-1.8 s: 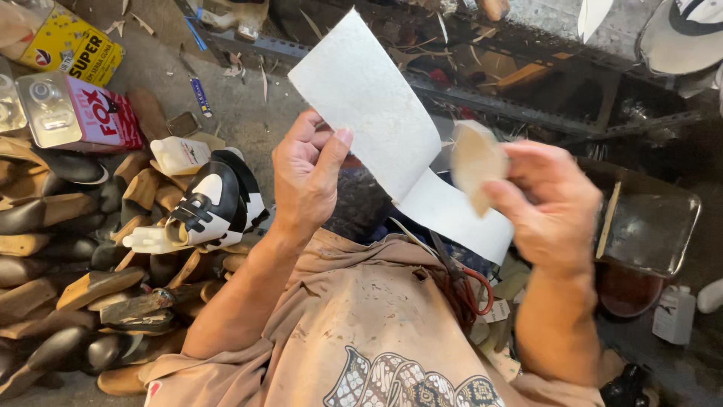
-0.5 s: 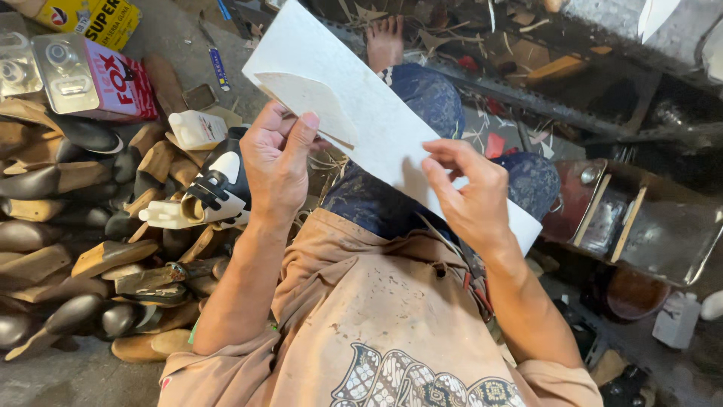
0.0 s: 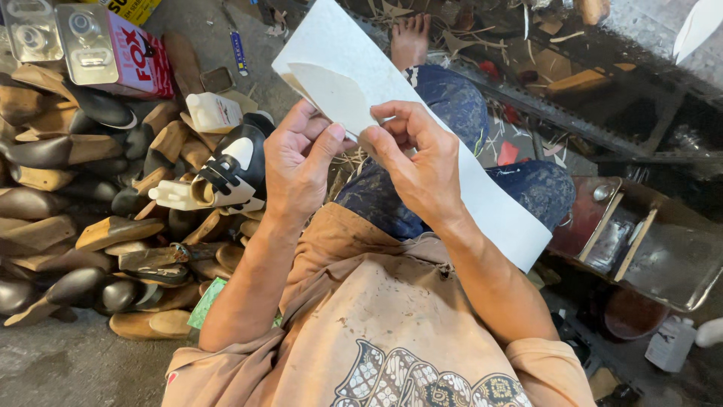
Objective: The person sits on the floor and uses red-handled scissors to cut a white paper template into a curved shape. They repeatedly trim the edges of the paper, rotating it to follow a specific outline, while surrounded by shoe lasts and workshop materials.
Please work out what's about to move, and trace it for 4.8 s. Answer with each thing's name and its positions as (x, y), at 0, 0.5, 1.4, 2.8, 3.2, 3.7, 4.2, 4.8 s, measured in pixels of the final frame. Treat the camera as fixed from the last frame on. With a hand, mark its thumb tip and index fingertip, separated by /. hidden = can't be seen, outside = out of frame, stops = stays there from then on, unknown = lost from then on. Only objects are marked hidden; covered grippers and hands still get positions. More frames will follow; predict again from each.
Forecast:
long white sheet strip: (407, 130) (405, 134) (412, 127) (438, 160) (431, 154) (433, 158) (430, 163) (571, 197)
beige curved template: (333, 97) (330, 101) (334, 91) (322, 121) (315, 119) (317, 124) (320, 136) (373, 209)
red-handled scissors: hidden hidden (474, 276) (368, 211) (365, 209) (366, 212) (376, 199) (497, 259)
left hand: (341, 124)/(336, 90) (344, 128)/(335, 101) (347, 95)/(341, 89) (332, 129)/(316, 109) (324, 132)/(311, 116) (325, 134)/(313, 115) (331, 146)/(320, 129) (392, 228)/(385, 226)
right hand: (371, 129)/(376, 113) (364, 134)/(368, 118) (483, 312)/(490, 287) (350, 213)/(331, 222) (342, 213)/(327, 228) (346, 215)/(326, 235) (357, 198)/(335, 211) (422, 259)/(412, 247)

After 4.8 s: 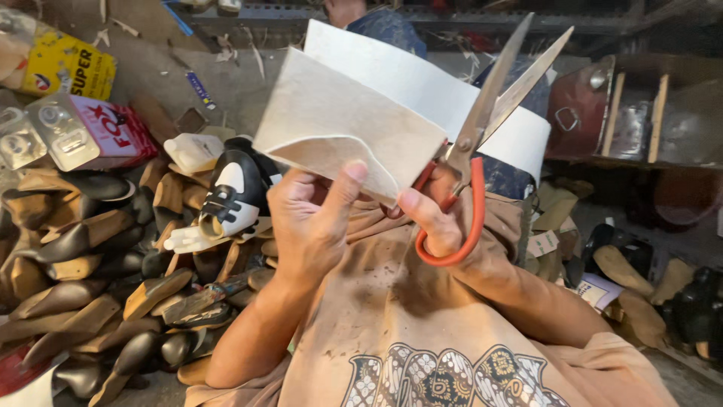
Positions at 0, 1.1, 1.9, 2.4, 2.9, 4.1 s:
beige curved template: (333, 158) (376, 61) (384, 59) (391, 62) (395, 69) (415, 88)
red-handled scissors: (465, 153) (455, 168) (461, 154) (468, 148) (475, 147) (472, 168)
white cut-out piece: (350, 119) (393, 33) (402, 26) (410, 29) (417, 35) (435, 56)
left hand: (359, 169)/(353, 171) (405, 65)/(392, 71) (416, 65)/(410, 70) (422, 67)/(416, 65) (426, 73)/(423, 75) (438, 100)/(431, 83)
right hand: (401, 190)/(392, 185) (439, 192)/(423, 186) (447, 181)/(436, 192) (457, 182)/(448, 196) (470, 176)/(457, 199) (466, 193)/(466, 210)

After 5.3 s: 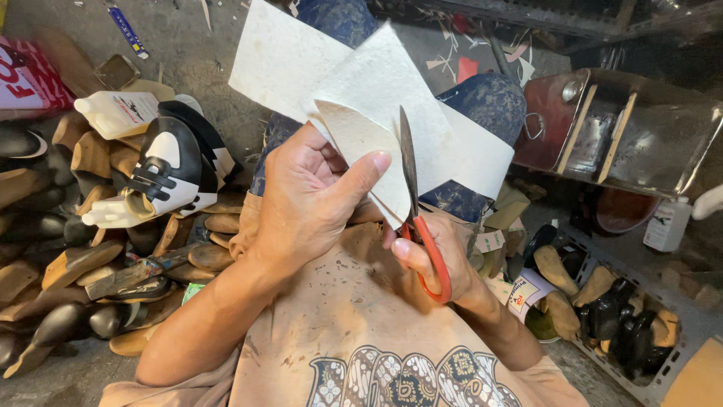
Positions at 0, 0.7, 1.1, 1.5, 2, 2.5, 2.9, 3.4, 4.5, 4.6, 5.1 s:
beige curved template: (365, 149) (358, 169) (354, 178) (348, 184) (338, 190) (315, 182) (290, 171) (271, 163) (323, 85) (331, 89) (329, 84)
red-handled scissors: (413, 209) (402, 208) (401, 215) (390, 215) (378, 213) (351, 191) (338, 178) (342, 168) (396, 215) (399, 213) (398, 209)
white cut-out piece: (384, 107) (380, 137) (375, 150) (365, 156) (353, 160) (318, 165) (284, 166) (257, 163) (353, 92) stops
left hand: (383, 158)/(376, 141) (375, 178)/(373, 155) (368, 191)/(374, 163) (359, 198)/(368, 173) (348, 200)/(353, 187) (325, 192)/(329, 180) (301, 185)/(308, 169) (278, 175)/(296, 131) (345, 119)/(324, 93) (353, 124)/(332, 99) (352, 121)/(329, 99)
right hand: (394, 243)/(388, 249) (400, 241)/(396, 260) (408, 246)/(408, 269) (396, 243)/(379, 255) (377, 242)/(373, 256) (346, 215)/(370, 237) (335, 201)/(346, 223) (327, 201)/(362, 206) (379, 247)/(369, 231) (381, 245)/(373, 230) (382, 242)/(378, 234)

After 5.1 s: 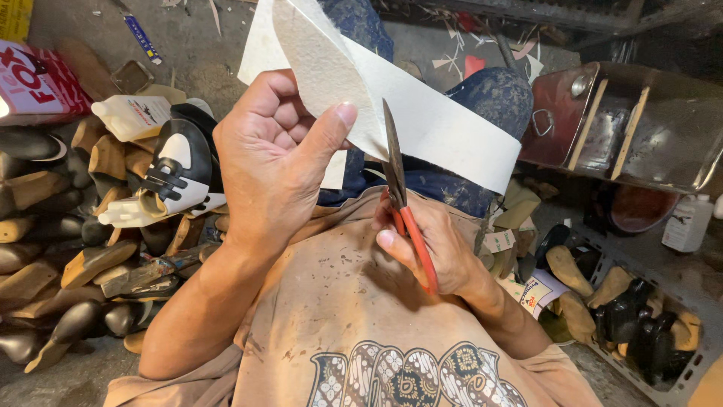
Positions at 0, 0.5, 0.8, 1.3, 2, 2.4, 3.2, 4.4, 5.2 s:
beige curved template: (325, 74) (358, 106) (359, 112) (362, 125) (366, 134) (366, 142) (385, 171) (528, 157) (469, 159)
red-handled scissors: (399, 201) (406, 193) (410, 196) (409, 196) (412, 194) (415, 199) (441, 181) (573, 172) (491, 184)
white cut-out piece: (352, 77) (371, 89) (374, 95) (375, 106) (380, 112) (376, 117) (387, 167) outside outside
left hand: (348, 109)/(326, 89) (373, 141)/(365, 111) (374, 148)/(370, 101) (377, 156)/(372, 109) (377, 160)/(378, 116) (378, 170)/(382, 130) (398, 193)/(400, 164) outside (476, 159)/(480, 141)
right hand: (383, 234)/(380, 226) (382, 220)/(384, 224) (388, 228)/(396, 239) (393, 228)/(404, 241) (396, 229)/(389, 229) (397, 226)/(424, 233) (406, 202)/(422, 229) (522, 175)/(527, 177) (460, 187)/(468, 172)

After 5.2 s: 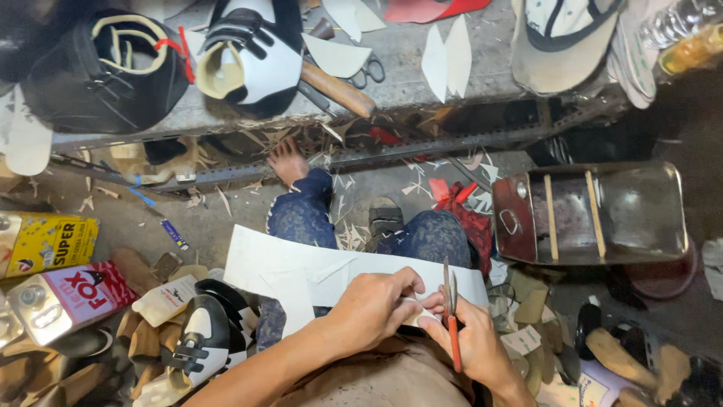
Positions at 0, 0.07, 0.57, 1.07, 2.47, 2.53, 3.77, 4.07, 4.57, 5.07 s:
beige curved template: (427, 292) (423, 293) (396, 300) (411, 304) (412, 302) (412, 303) (425, 300) (407, 305) (351, 308) (332, 328)
red-handled scissors: (451, 313) (445, 310) (422, 314) (444, 291) (449, 289) (449, 291) (474, 299) (455, 296) (398, 291) (376, 311)
white offcut with concave edge: (294, 300) (294, 300) (294, 300) (294, 300) (294, 300) (294, 300) (294, 300) (304, 311) (329, 352) (311, 312)
black shoe upper with red tie: (107, 77) (107, 77) (107, 77) (82, 78) outside outside hidden hidden hidden hidden
black and white shoe upper: (251, 59) (251, 59) (251, 59) (251, 59) (130, 32) (133, 32) hidden hidden hidden hidden
left hand: (416, 306)/(415, 290) (419, 308)/(421, 290) (387, 317)/(390, 283) (166, 81)/(143, 53) (121, 75)/(99, 53) (124, 74)/(103, 49) (239, 172)/(224, 143) (316, 331)/(276, 317) (343, 372)/(330, 378) (329, 346)/(333, 346)
right hand: (423, 322)/(429, 305) (421, 322)/(427, 309) (407, 326)/(421, 323) (423, 312)/(431, 311) (424, 307)/(430, 309) (424, 307)/(430, 310) (439, 313)/(444, 305) (420, 316)/(426, 311) (363, 325)/(369, 317) (353, 340)/(360, 332)

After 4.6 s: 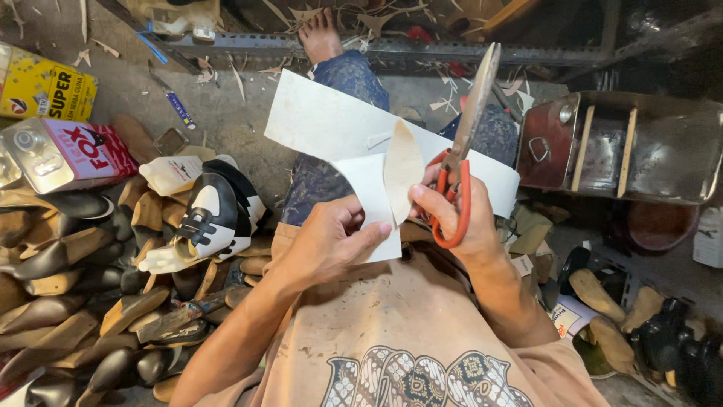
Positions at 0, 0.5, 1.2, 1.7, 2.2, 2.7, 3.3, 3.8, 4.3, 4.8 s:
beige curved template: (402, 170) (378, 188) (410, 179) (419, 147) (378, 185) (386, 187) (396, 194) (450, 147) (383, 207) (366, 197)
red-handled scissors: (458, 156) (429, 175) (464, 156) (461, 166) (430, 171) (438, 167) (439, 162) (511, 137) (441, 169) (391, 189)
white offcut with concave edge: (373, 209) (354, 173) (390, 236) (340, 171) (353, 161) (328, 155) (381, 250) (381, 196) (366, 177) (349, 179)
left hand: (388, 226)/(374, 231) (372, 205)/(376, 206) (377, 238)/(376, 244) (361, 171)/(366, 162) (362, 187)/(366, 197) (335, 181)/(345, 183) (369, 220)/(385, 196) (372, 204)/(368, 206) (364, 202)/(370, 199) (360, 200)/(354, 197)
right hand: (413, 187)/(418, 183) (399, 201)/(407, 196) (427, 189)/(431, 184) (408, 174)/(408, 177) (400, 199)/(404, 184) (405, 196)/(412, 188) (416, 198)/(417, 189) (461, 163)/(465, 162) (398, 192)/(409, 182) (363, 207)/(386, 198)

